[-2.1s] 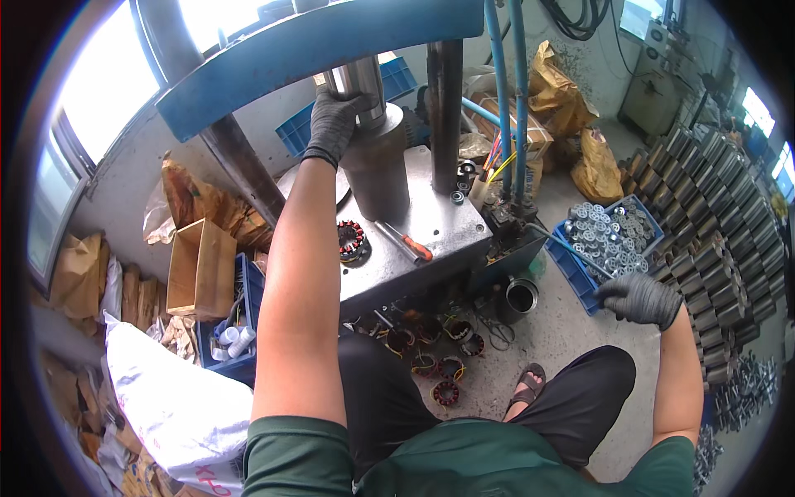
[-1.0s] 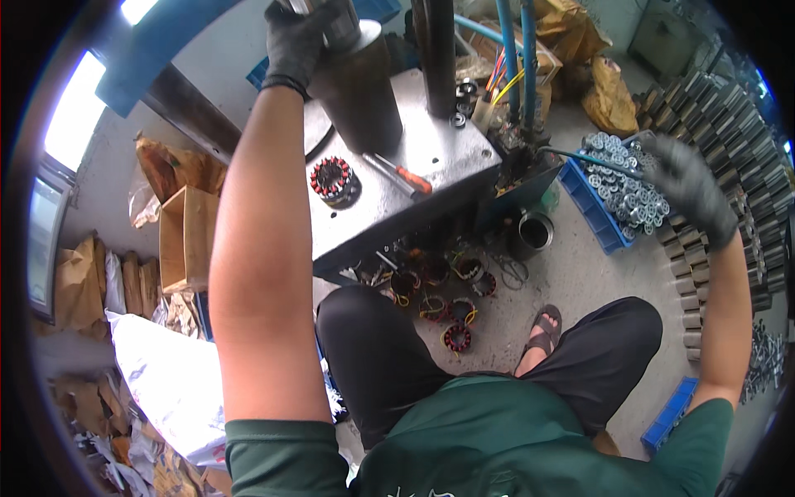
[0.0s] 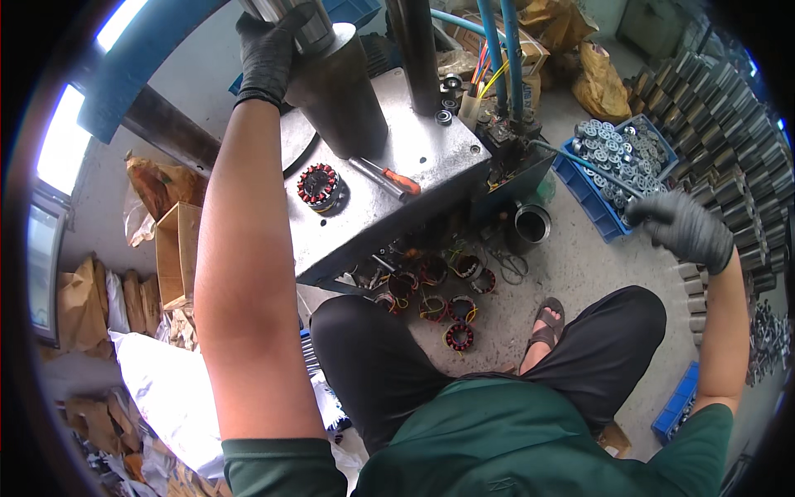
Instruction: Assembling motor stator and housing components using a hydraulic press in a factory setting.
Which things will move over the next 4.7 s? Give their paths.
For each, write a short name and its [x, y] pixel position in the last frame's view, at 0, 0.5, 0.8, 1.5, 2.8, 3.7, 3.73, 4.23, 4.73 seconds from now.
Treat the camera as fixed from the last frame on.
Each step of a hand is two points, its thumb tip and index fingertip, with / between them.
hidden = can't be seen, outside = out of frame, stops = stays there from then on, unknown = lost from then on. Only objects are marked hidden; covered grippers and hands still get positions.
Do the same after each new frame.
press control lever with ball knob: [590, 169] [586, 154] [613, 104] [584, 82] [618, 157] stops
shiny steel motor housing: [296, 17] [282, 9] [298, 10] [282, 59] [275, 163] [285, 154] [290, 151] [347, 142] [574, 250]
dark steel mandrel sleeve: [316, 40] [316, 40] [325, 38] [326, 84] [371, 168] [297, 25] [299, 23] [296, 28] [296, 28]
left hand: [311, 2]/[270, 4] [303, 12]/[264, 12] [318, 6]/[282, 1] [303, 66]/[251, 53] [304, 158]/[313, 139] [301, 162]/[314, 147] [306, 161]/[316, 146] [391, 172]/[338, 127] [493, 262]/[510, 213]
right hand: [648, 226]/[634, 217] [644, 172]/[633, 158] [640, 7]/[632, 2] outside [378, 205]/[375, 128] [297, 65]/[335, 13] [297, 66]/[336, 14] [368, 96]/[378, 112] [577, 239]/[557, 224]

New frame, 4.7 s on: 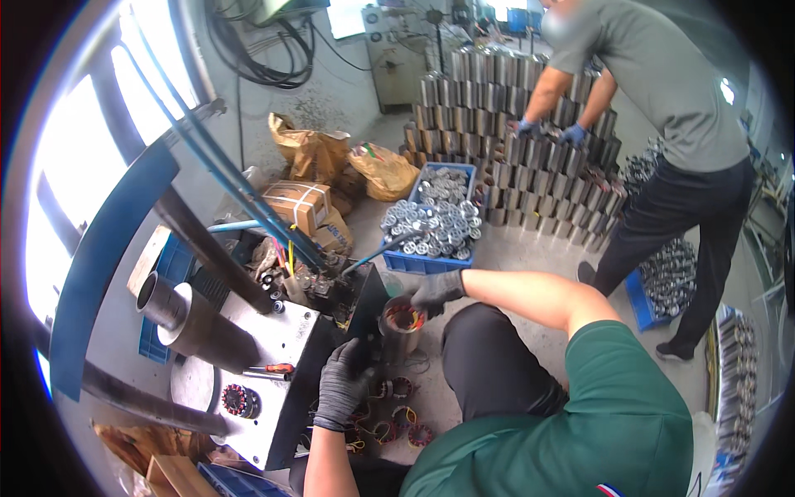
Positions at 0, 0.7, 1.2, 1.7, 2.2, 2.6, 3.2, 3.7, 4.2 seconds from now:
shiny steel motor housing: [400, 328] [543, 326] [544, 288] [536, 278] stops
stator with red windings: [240, 401] [240, 401] [240, 401] [240, 401] [236, 400] [234, 406] [272, 362] [336, 359] [342, 338]
left hand: [371, 374]/[353, 339] [374, 417]/[369, 399] [363, 431]/[358, 410] [355, 419]/[346, 402] [256, 406]/[241, 394] [252, 396]/[235, 397] [279, 380]/[271, 370] [305, 362]/[323, 350] [339, 358]/[331, 347]
right hand: [416, 312]/[398, 314] [539, 333]/[536, 336] [540, 296]/[540, 299] [512, 331]/[511, 334] [501, 324]/[500, 321] [391, 341]/[374, 327] [334, 351]/[324, 336] [335, 328]/[329, 342] [345, 307]/[335, 322]

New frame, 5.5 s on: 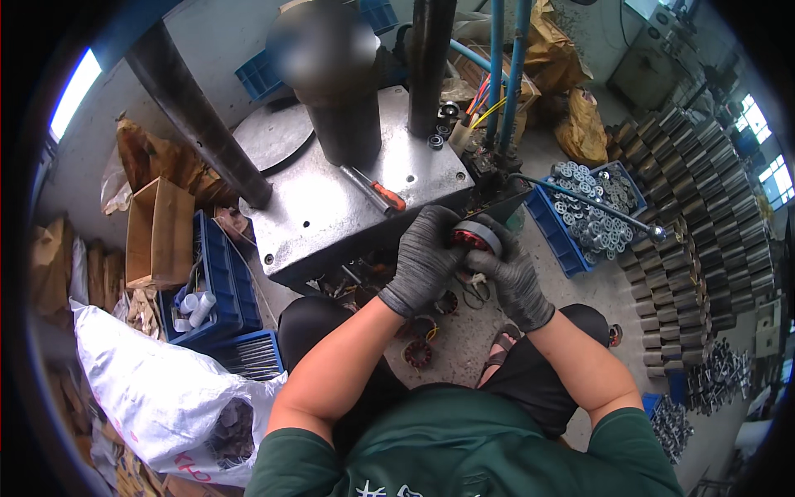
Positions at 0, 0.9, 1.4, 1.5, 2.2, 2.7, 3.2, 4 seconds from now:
stator with red windings: [477, 237] [485, 237] [488, 241] [484, 243] outside outside stops
left hand: [468, 245]/[457, 217] [481, 281]/[471, 239] [480, 289]/[474, 246] [479, 291]/[472, 246] [346, 10]/outside [320, 13]/[302, 6] [298, 38]/[270, 6] [342, 366]/[325, 354]
right hand: [472, 257]/[475, 220] [487, 252]/[493, 203] [465, 262]/[485, 208] [464, 261]/[483, 208] [446, 267]/[437, 239] [425, 321]/[427, 305] [447, 318]/[441, 298] [493, 311]/[487, 289]

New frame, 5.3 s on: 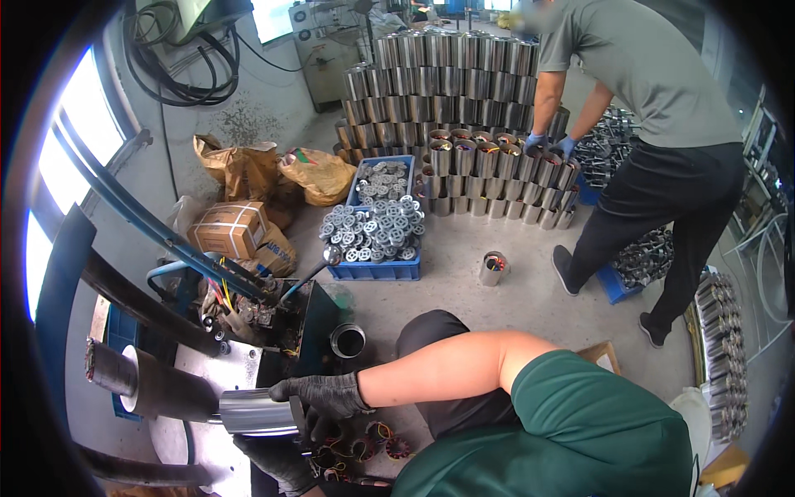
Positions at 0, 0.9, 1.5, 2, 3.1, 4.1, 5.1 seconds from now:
press control lever with ball knob: [306, 278] [306, 278] [306, 278] [300, 285] [272, 260] [269, 264] [283, 286]
shiny steel motor housing: [261, 413] [260, 405] [259, 407] [257, 411] [130, 378] [74, 332] [80, 342]
left hand: [231, 431]/[242, 402] [256, 421]/[278, 389] [251, 425]/[258, 399] [263, 426]/[255, 403] [154, 379]/[113, 366] [88, 332]/[66, 320] [105, 350]/[91, 358]
right hand: [272, 393]/[281, 417] [297, 426]/[268, 383] [291, 390]/[269, 375] [332, 278]/[316, 252] [257, 218]/[257, 161] [253, 223]/[251, 168] [270, 263]/[279, 249]

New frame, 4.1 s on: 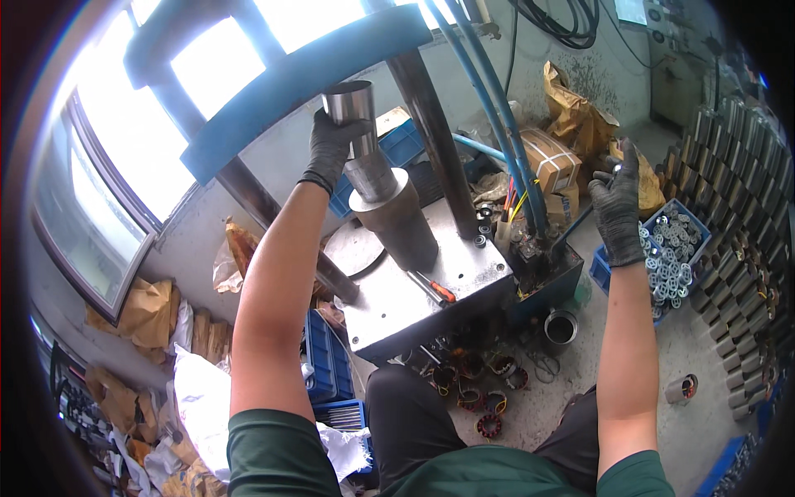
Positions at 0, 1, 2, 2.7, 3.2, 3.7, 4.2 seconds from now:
press control lever with ball knob: [578, 221] [578, 250] [587, 282] [591, 284] [582, 238] [576, 262] [579, 284]
shiny steel motor housing: [352, 118] [348, 129] [357, 124] [361, 131] [354, 136] [348, 140] [357, 136]
left hand: [371, 129]/[349, 105] [374, 153]/[348, 146] [386, 157]/[359, 148] [385, 159]/[361, 149] [373, 160]/[356, 155] [374, 161]/[357, 155] [386, 156]/[357, 147]
right hand: [598, 182]/[623, 140] [599, 228]/[608, 223] [616, 335]/[626, 331] [623, 335]/[624, 328] [587, 180]/[593, 180] [601, 286]/[599, 270] [611, 335]/[624, 334]

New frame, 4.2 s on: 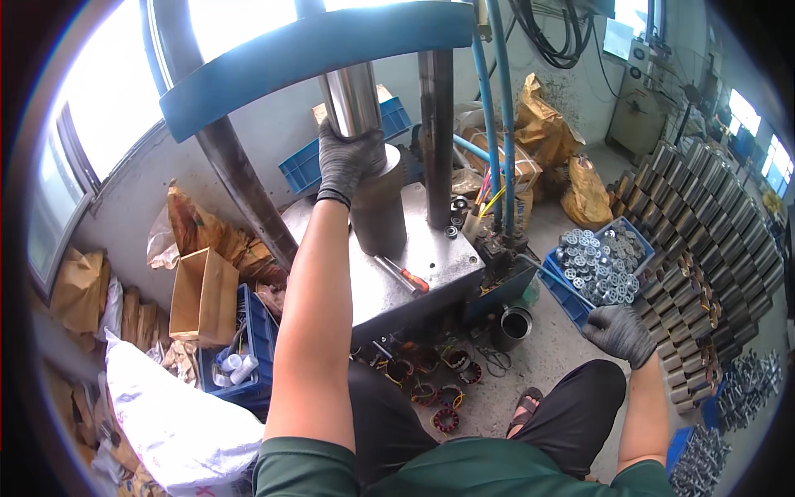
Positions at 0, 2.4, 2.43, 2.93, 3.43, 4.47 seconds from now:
press control lever with ball knob: [555, 282] hidden hidden hidden hidden [547, 255]
shiny steel motor housing: [352, 102] hidden hidden hidden hidden [316, 121]
left hand: [379, 129]/[346, 114] [482, 142]/[486, 143] [486, 143]/[490, 144] [528, 150]/[536, 152] [514, 146]/[528, 145] [312, 135]/[328, 133]
right hand: [585, 329]/[595, 329] [576, 156]/[585, 160] [570, 162]/[579, 162] [532, 181]/[535, 176] [552, 225]/[553, 215] [563, 274]/[559, 270]

